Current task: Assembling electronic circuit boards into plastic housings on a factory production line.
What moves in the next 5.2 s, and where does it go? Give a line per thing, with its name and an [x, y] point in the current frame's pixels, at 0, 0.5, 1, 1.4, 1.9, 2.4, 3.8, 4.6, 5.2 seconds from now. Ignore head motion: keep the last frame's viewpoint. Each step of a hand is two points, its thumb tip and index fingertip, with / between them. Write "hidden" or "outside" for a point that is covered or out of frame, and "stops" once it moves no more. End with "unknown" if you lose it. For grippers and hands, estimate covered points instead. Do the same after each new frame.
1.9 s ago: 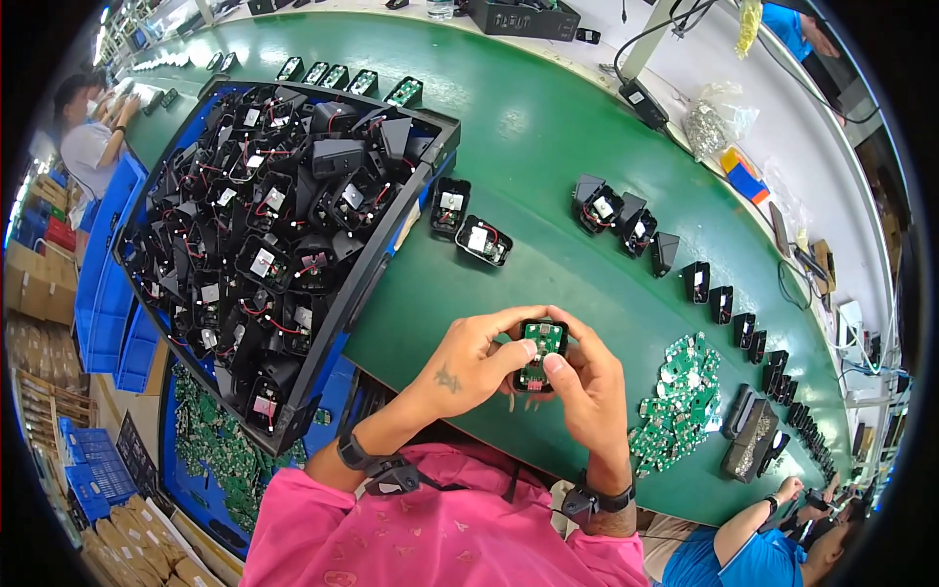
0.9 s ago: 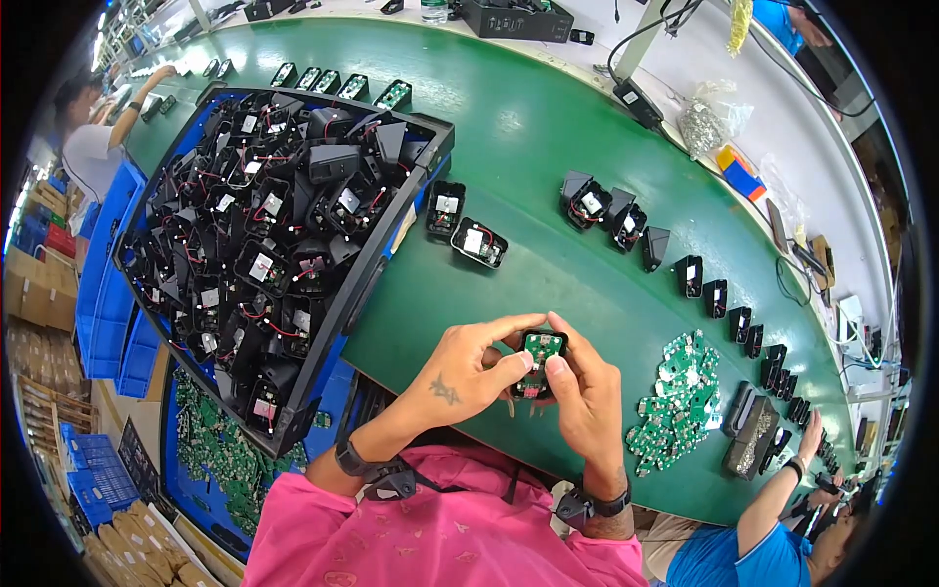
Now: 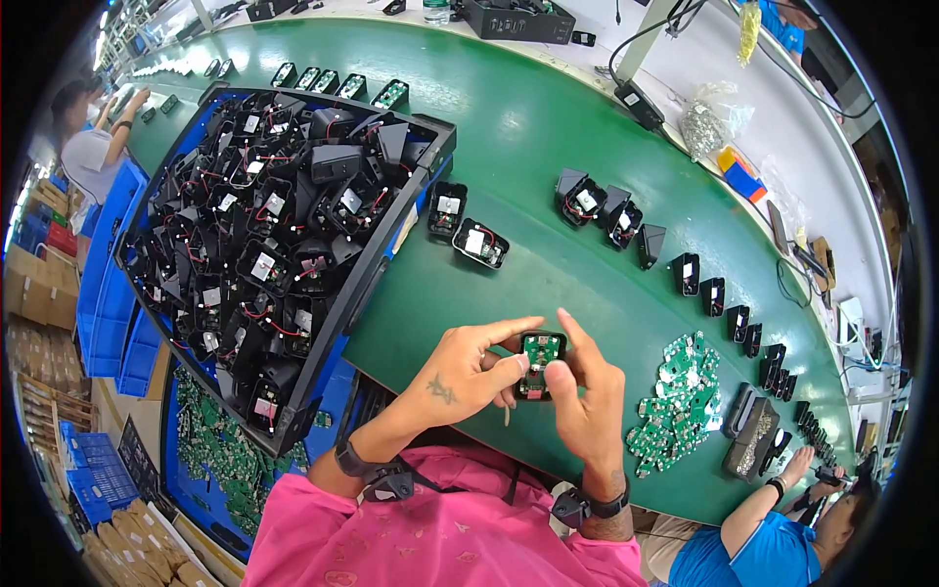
black housing with green circuit board: [541, 364] [537, 268] [488, 262] [513, 288] [556, 350] [579, 385] [571, 391] [416, 283] [413, 285]
black plastic housing: [584, 201] [584, 201] [584, 201] [584, 201] [584, 201] [584, 201] [584, 201] [584, 201] [550, 177]
left hand: [524, 356]/[539, 322] [494, 330]/[494, 298] [479, 299]/[460, 242] [524, 339]/[519, 258] [544, 397]/[540, 313] [553, 422]/[566, 341] [539, 390]/[569, 340] [400, 366]/[398, 356] [492, 369]/[495, 364]
right hand: [543, 372]/[562, 317] [543, 308]/[555, 236] [512, 307]/[504, 223] [510, 349]/[546, 259] [554, 391]/[572, 339] [567, 412]/[594, 375] [573, 382]/[571, 356] [407, 322]/[433, 252] [542, 204]/[566, 152]

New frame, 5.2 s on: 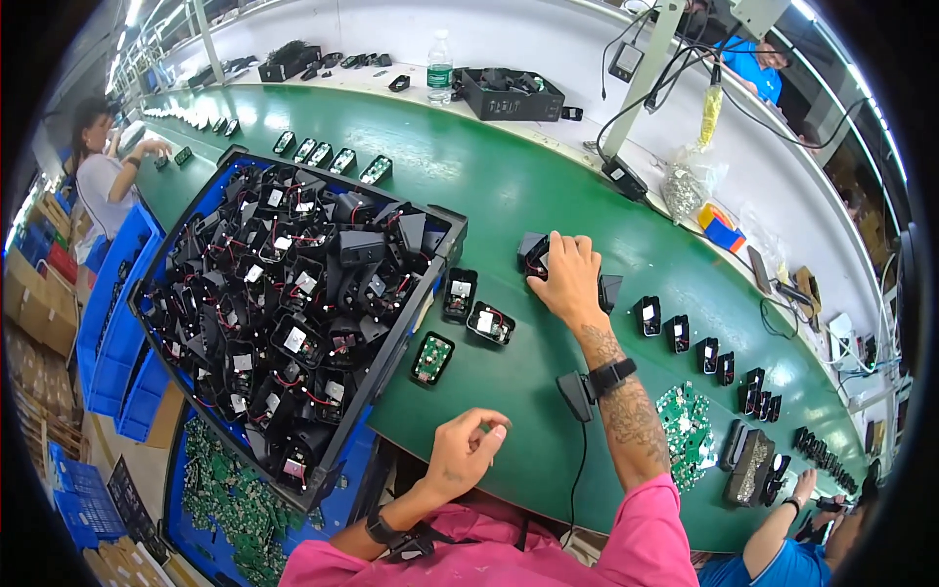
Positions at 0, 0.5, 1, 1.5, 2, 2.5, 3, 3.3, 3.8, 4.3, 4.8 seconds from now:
black plastic housing: [459, 295] [459, 295] [459, 295] [459, 295] [459, 295] [469, 295] [318, 299] [206, 283] [187, 264] hidden hidden
black plastic housing: [490, 324] [490, 324] [490, 324] [490, 324] [490, 324] [488, 300] [328, 313] [204, 296] [184, 273] hidden hidden
black plastic housing: [543, 260] [501, 411] [486, 431] [487, 430] [486, 432] [485, 434] [191, 410] [170, 363] hidden hidden hidden
black plastic housing: [528, 247] [528, 247] [460, 226] [276, 244] hidden hidden hidden hidden hidden hidden hidden
left hand: [499, 433]/[502, 428] [495, 406]/[507, 390] [493, 433]/[490, 402] [490, 429]/[493, 402] [492, 435]/[493, 404] [489, 439]/[488, 406] [205, 426]/[187, 395] [190, 361]/[169, 340] [167, 313]/[143, 295] [177, 289]/[158, 276] [309, 255]/[287, 191]
right hand: [537, 283]/[556, 234] [524, 298]/[539, 250] [458, 258]/[472, 197] [289, 270]/[276, 215] [458, 222]/[429, 185] [471, 306]/[478, 265] [341, 317]/[310, 259] [214, 309]/[198, 250] [184, 287]/[188, 240] [257, 319]/[259, 249] [524, 284]/[573, 235]

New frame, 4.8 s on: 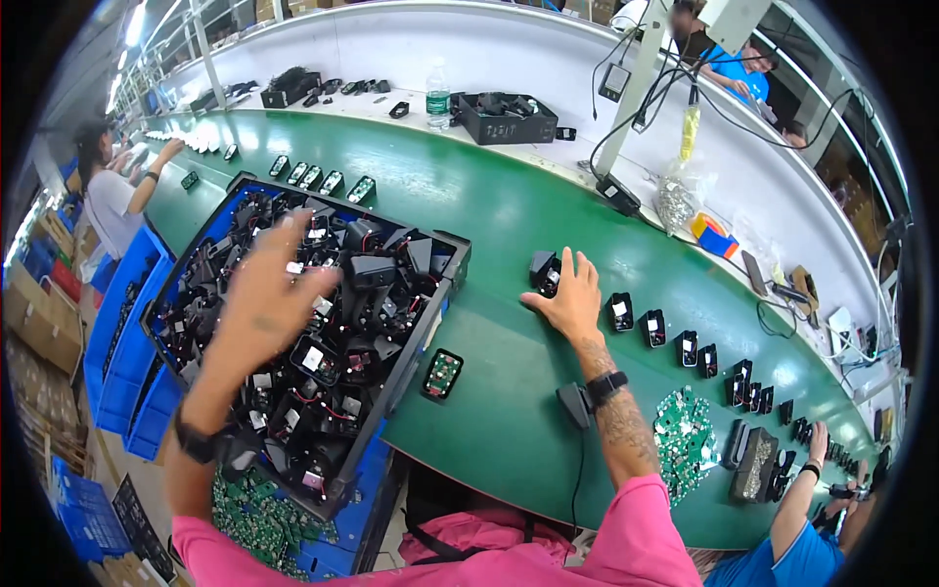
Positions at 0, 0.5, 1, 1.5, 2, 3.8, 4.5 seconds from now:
black plastic housing: [538, 266] [516, 282] hidden hidden hidden hidden hidden
black plastic housing: [621, 311] [621, 311] [621, 311] [621, 311] [621, 311] [608, 295] [627, 438]
green circuit board: hidden hidden hidden hidden hidden [637, 467] [616, 471]
left hand: [325, 276]/[302, 216] [537, 293]/[530, 253] [359, 182]/[346, 164] [353, 170]/[335, 153] [537, 289]/[555, 247] [590, 321]/[582, 267] [586, 458]/[609, 406]
right hand: [526, 299]/[571, 250] [552, 454]/[589, 407] [559, 457]/[581, 428] [550, 467]/[572, 442] [658, 421]/[685, 402] [657, 459]/[655, 456] [623, 443]/[623, 446]

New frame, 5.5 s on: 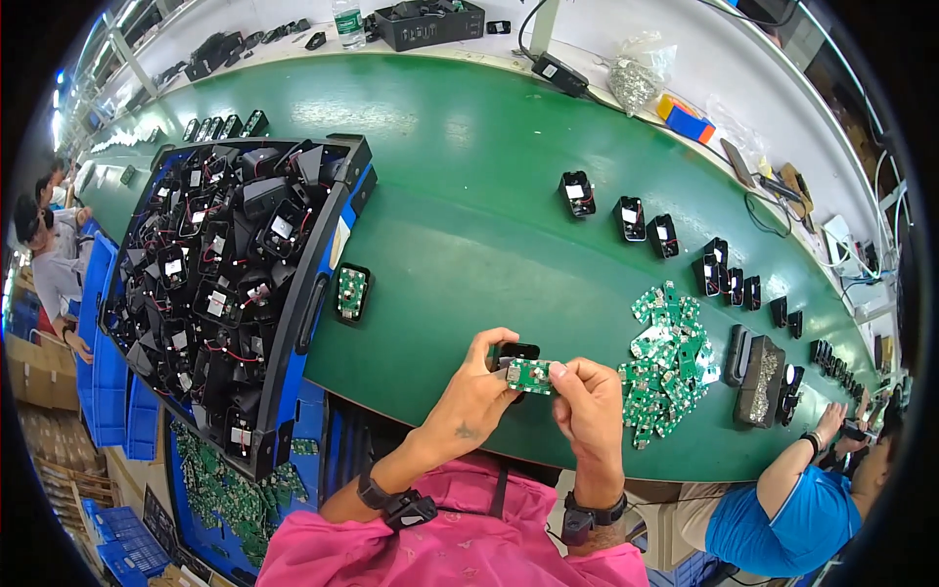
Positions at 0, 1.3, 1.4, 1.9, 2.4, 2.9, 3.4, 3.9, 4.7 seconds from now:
black plastic housing: [515, 361] [524, 378] [522, 372] [518, 374] [528, 377] [528, 368] [526, 370] [524, 370] [522, 387]
green circuit board: [531, 376] [522, 389] [525, 384] [525, 384] [532, 392] [530, 388] [529, 391] [531, 389] [538, 402]
left hand: [518, 384]/[537, 363] [520, 396]/[525, 349] [518, 393]/[522, 346] [514, 399]/[516, 336] [514, 409]/[530, 340] [518, 403]/[529, 334] [516, 408]/[532, 335] [511, 404]/[533, 346] [522, 413]/[541, 357]
right hand: [556, 364]/[556, 392] [529, 388]/[527, 386] [527, 397]/[526, 393] [540, 400]/[543, 403] [539, 406]/[546, 403] [540, 402]/[542, 400] [536, 410]/[542, 407] [532, 409]/[533, 404] [557, 403]/[557, 403]

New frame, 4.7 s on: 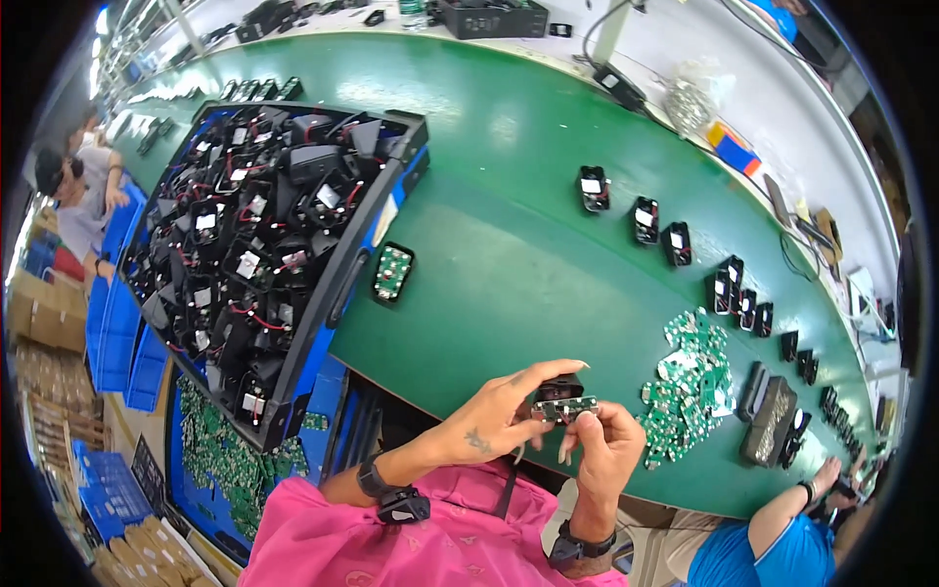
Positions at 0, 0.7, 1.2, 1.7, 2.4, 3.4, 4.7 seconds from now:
black plastic housing: [559, 393] [580, 401] [569, 393] [563, 387] [571, 367] [515, 148] [485, 129]
black plastic housing: [593, 188] [593, 188] [593, 188] [593, 188] [593, 188] [593, 188] [618, 330]
green circuit board: [563, 409] [569, 425] [561, 409] [561, 393] [570, 367] [515, 146] [485, 128]
left hand: [546, 419]/[574, 366] [555, 413]/[592, 366] [534, 402]/[575, 366] [545, 403]/[561, 367] [545, 369]/[555, 336] [483, 156]/[476, 130] [577, 364]/[602, 300]
right hand: [581, 414]/[580, 413] [578, 420]/[588, 432] [564, 402]/[573, 415] [566, 389]/[574, 408] [565, 367]/[570, 334] [552, 393]/[556, 382] [650, 372]/[655, 373]

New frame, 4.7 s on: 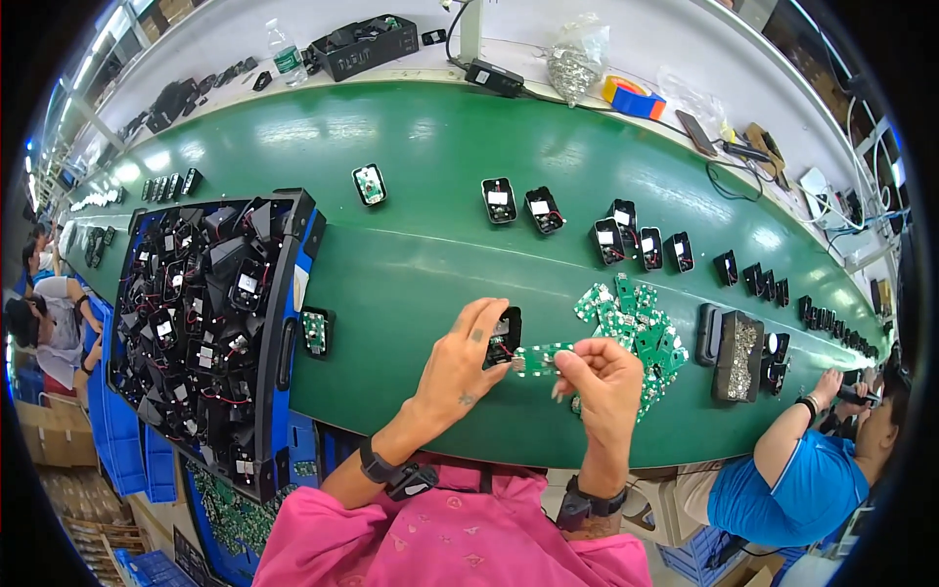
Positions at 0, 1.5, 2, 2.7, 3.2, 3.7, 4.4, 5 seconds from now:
black plastic housing: [500, 336] [494, 365] [500, 367] [502, 358] [480, 349] [480, 365] [467, 351] [403, 366]
green circuit board: [543, 360] [533, 370] [510, 369] [503, 373] [499, 371] [502, 388] [496, 370] [455, 360]
left hand: [503, 364]/[503, 301] [509, 392]/[504, 330] [515, 394]/[510, 334] [505, 378]/[500, 336] [489, 383]/[480, 321] [487, 400]/[494, 337] [485, 385]/[476, 326] [452, 384]/[444, 329]
right hand: [569, 356]/[577, 355] [555, 355]/[556, 361] [530, 359]/[537, 364] [517, 377]/[508, 365] [515, 388]/[517, 387] [513, 405]/[516, 403] [511, 377]/[515, 382] [466, 365]/[472, 380]

